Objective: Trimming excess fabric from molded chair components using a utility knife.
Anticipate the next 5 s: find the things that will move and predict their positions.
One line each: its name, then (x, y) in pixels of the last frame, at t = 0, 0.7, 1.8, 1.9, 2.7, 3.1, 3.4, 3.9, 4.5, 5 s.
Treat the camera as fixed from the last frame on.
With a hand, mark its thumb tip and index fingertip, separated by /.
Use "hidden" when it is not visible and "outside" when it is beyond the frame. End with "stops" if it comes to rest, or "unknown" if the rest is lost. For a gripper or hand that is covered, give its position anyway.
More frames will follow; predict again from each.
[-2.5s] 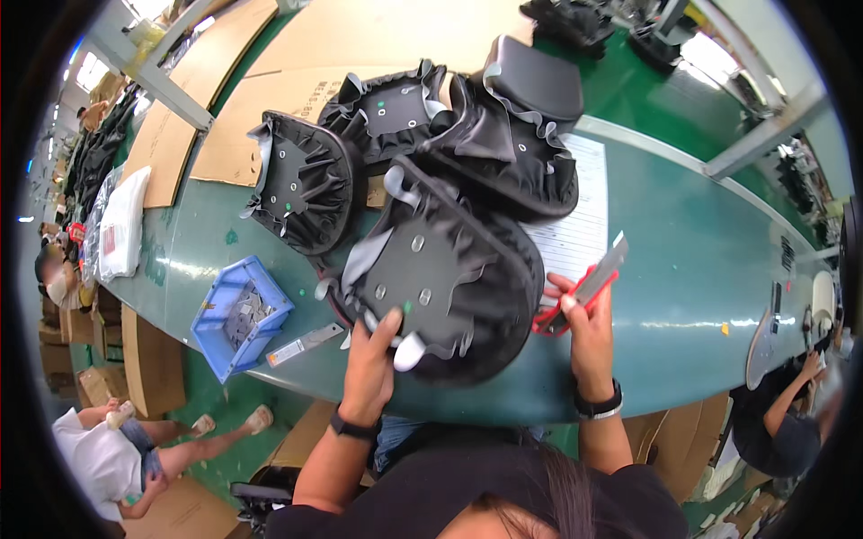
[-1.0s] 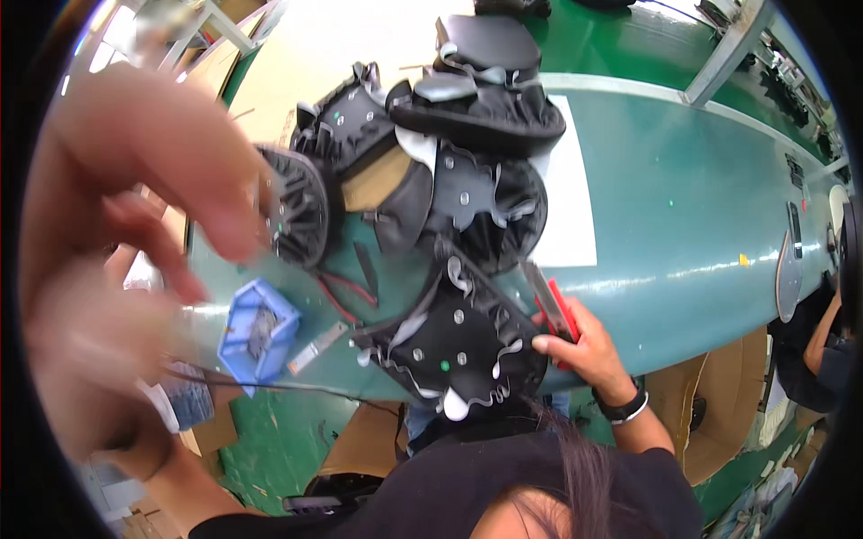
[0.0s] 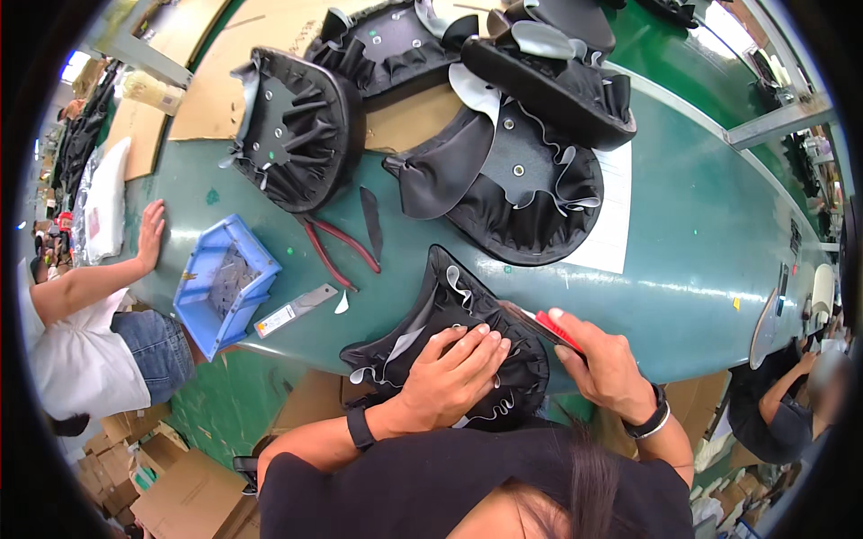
red utility knife: (550, 327) (565, 363) (542, 326) (540, 325) (539, 301) (535, 292) (542, 305) (543, 347) (536, 351) (535, 312)
black padded chair component: (452, 344) (459, 337) (425, 332) (423, 331) (422, 320) (436, 336) (443, 333) (438, 343) (435, 331) (458, 363)
left hand: (490, 377)/(504, 344) (496, 354)/(507, 336) (485, 336)/(461, 325) (482, 338)/(458, 328) (397, 314)/(371, 249) (480, 314)/(478, 286) (485, 324)/(453, 324) (470, 292)/(460, 301) (431, 257)/(412, 273) (484, 315)/(459, 318)
right hand: (560, 350)/(556, 308) (588, 398)/(571, 354) (569, 352)/(542, 315) (567, 352)/(541, 315) (569, 326)/(547, 288) (578, 315)/(539, 281) (581, 334)/(544, 298) (547, 377)/(555, 333) (545, 384)/(547, 343) (574, 335)/(535, 306)

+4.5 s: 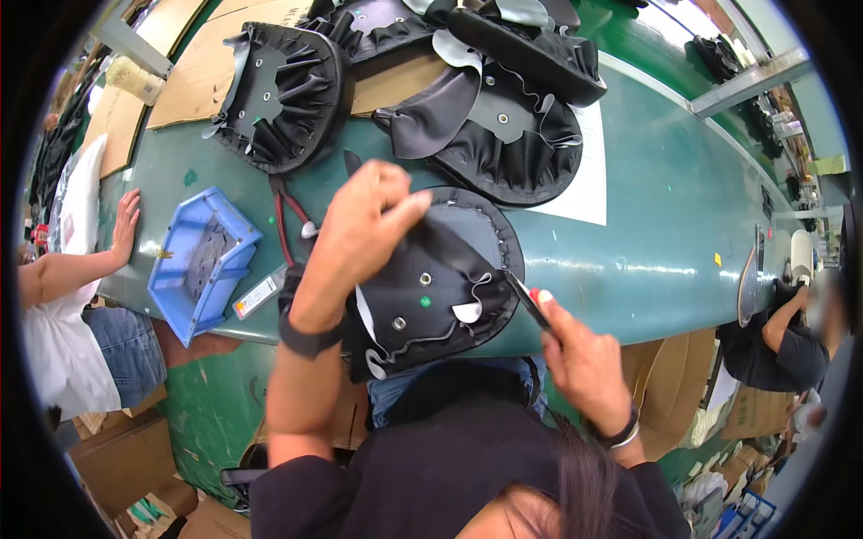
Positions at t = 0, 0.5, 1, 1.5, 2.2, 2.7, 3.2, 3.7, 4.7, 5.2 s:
red utility knife: (534, 305) (528, 265) (535, 309) (551, 321) (561, 323) (552, 282) (536, 302) (548, 337) (540, 317) (537, 337)
black padded chair component: (431, 283) (457, 318) (451, 311) (442, 309) (439, 299) (446, 300) (454, 295) (435, 292) (441, 337) (451, 342)
black and grey fabric strip: hidden hidden hidden hidden hidden hidden (466, 299) (423, 289) (462, 326) (455, 307)
left hand: (424, 203)/(404, 225) (479, 267)/(454, 271) (488, 276)/(463, 273) (508, 317)/(484, 311) (529, 291)/(502, 295) (514, 251)/(496, 236) (505, 213)/(500, 239) (501, 345)/(479, 332) (482, 273)/(474, 288) (474, 280)/(442, 282)
right hand: (547, 340)/(545, 293) (569, 287)/(528, 256) (561, 347)/(545, 296) (575, 356)/(558, 313) (574, 353)/(567, 310) (560, 308)/(556, 264) (536, 323)/(531, 282) (571, 364)/(548, 325) (559, 349)/(547, 304) (534, 365)/(546, 319)

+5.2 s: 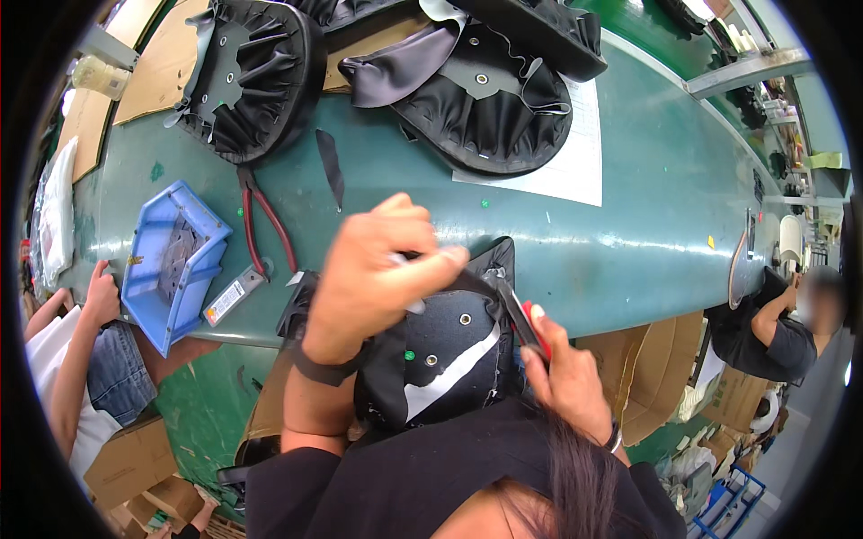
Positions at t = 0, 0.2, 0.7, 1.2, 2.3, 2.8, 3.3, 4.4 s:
red utility knife: (527, 325) (527, 352) (514, 281) (286, 64) (526, 266) (564, 337) (548, 306) (546, 257)
black padded chair component: (437, 344) (427, 347) (407, 350) (105, 150) hidden hidden hidden hidden
black padded chair component: (251, 81) (251, 81) (251, 81) (251, 81) (435, 305) (434, 297) (441, 308) (443, 286)
black and grey fabric strip: (438, 303) (281, 302) hidden hidden hidden hidden hidden hidden
left hand: (459, 272)/(422, 275) (210, 287)/(237, 284) (369, 362)/(344, 314) (136, 154)/(165, 137) (490, 341)/(507, 309) (492, 334)/(506, 316) (516, 296)/(487, 302) (501, 236)/(479, 238)
right hand: (525, 354)/(537, 306) (523, 381)/(537, 336) (487, 312)/(494, 274) (273, 98)/(275, 69) (540, 293)/(494, 253) (579, 372)/(557, 326) (573, 337)/(550, 295) (566, 291)/(549, 242)

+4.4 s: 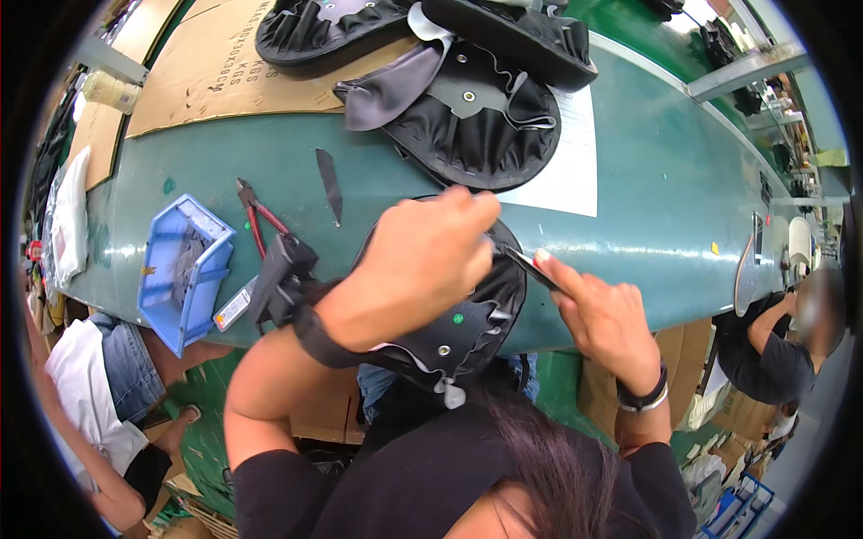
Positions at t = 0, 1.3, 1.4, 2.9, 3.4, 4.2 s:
red utility knife: (539, 271) (557, 327) (563, 338) (525, 334) (528, 338) (550, 311)
black padded chair component: (442, 296) (440, 304) (444, 304) (442, 292) (419, 278) (432, 331)
black and grey fabric strip: hidden (507, 290) (510, 288) (483, 220) (477, 319) (360, 282)
left hand: (492, 252)/(471, 253) (504, 271)/(468, 279) (498, 261)/(454, 275) (441, 130)/(481, 161) (485, 336)/(452, 320) (485, 345)/(445, 295)
right hand: (559, 303)/(542, 257) (574, 353)/(561, 310) (576, 363)/(565, 320) (529, 344)/(519, 302) (542, 360)/(525, 318) (577, 329)/(554, 297)

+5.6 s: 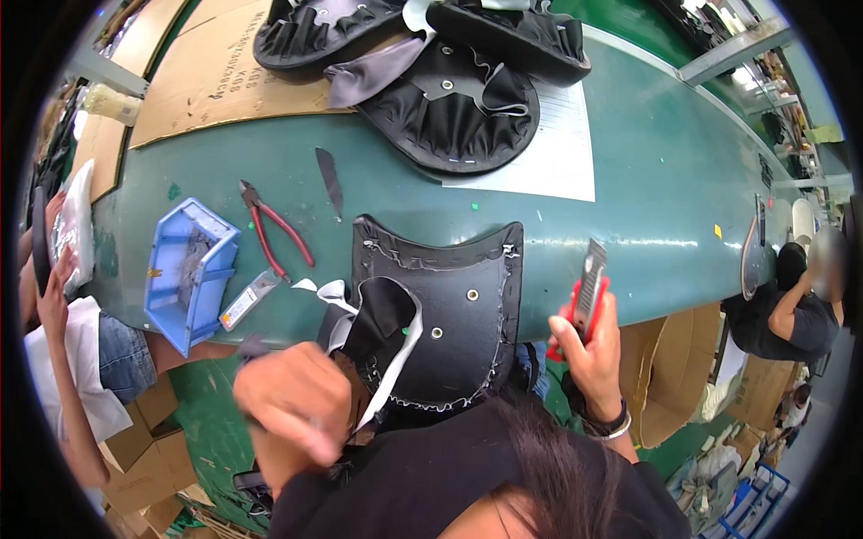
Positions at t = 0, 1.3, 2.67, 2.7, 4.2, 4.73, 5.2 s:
red utility knife: (587, 296) outside (540, 308) (551, 315) (543, 315) (522, 267) (522, 301)
black padded chair component: (326, 34) (233, 73) (426, 309) (425, 310) (437, 297) (424, 315) (423, 300)
left hand: (319, 461)/(331, 442) (312, 335)/(342, 318) (475, 321)/(477, 306) (474, 322)/(477, 307) (391, 239)/(364, 257) (461, 257)/(434, 258) (475, 309)/(448, 297)
right hand: (548, 322)/(568, 296) (357, 6)/outside (558, 332)/(511, 299) (567, 340)/(521, 307) (565, 347)/(553, 300) (556, 294)/(518, 259) (546, 331)/(526, 283)

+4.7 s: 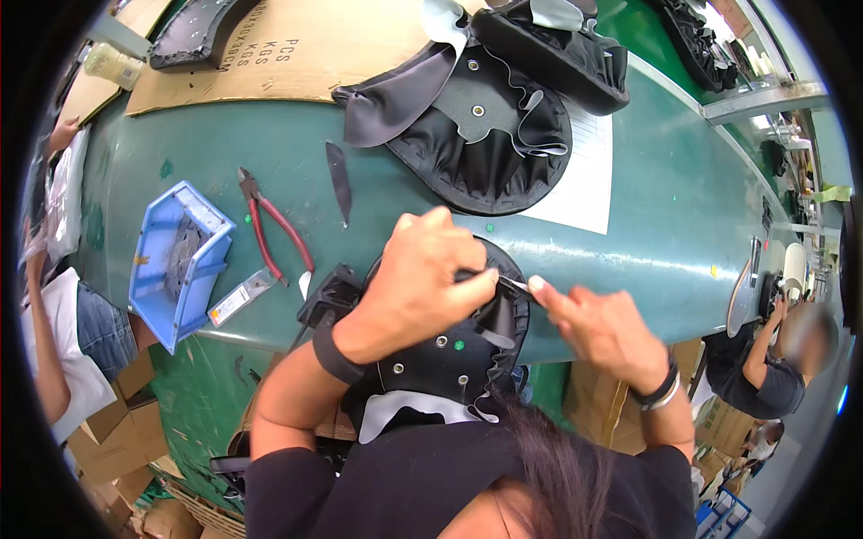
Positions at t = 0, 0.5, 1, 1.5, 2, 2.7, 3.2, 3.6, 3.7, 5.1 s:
red utility knife: (533, 291) (528, 325) (538, 330) (552, 337) (549, 329) (535, 315) (553, 303) (523, 307) (510, 328) (542, 349)
black padded chair component: (438, 337) (433, 316) (418, 305) (435, 317) (434, 311) (436, 314) (416, 304) (419, 302) (427, 307) (413, 324)
left hand: (480, 280)/(453, 277) (484, 330)/(459, 315) (492, 334)/(477, 320) (509, 312)/(481, 325) (529, 280)/(496, 289) (509, 260)/(484, 255) (499, 278)/(480, 278) (498, 265)/(473, 278) (486, 257)/(464, 279) (410, 291)/(384, 287)
right hand: (561, 322)/(532, 284) (546, 355)/(536, 309) (559, 357)/(544, 314) (562, 363)/(557, 324) (543, 351)/(556, 310) (529, 332)/(550, 290) (546, 321)/(562, 281) (516, 332)/(532, 287) (505, 343)/(521, 298) (560, 375)/(544, 341)

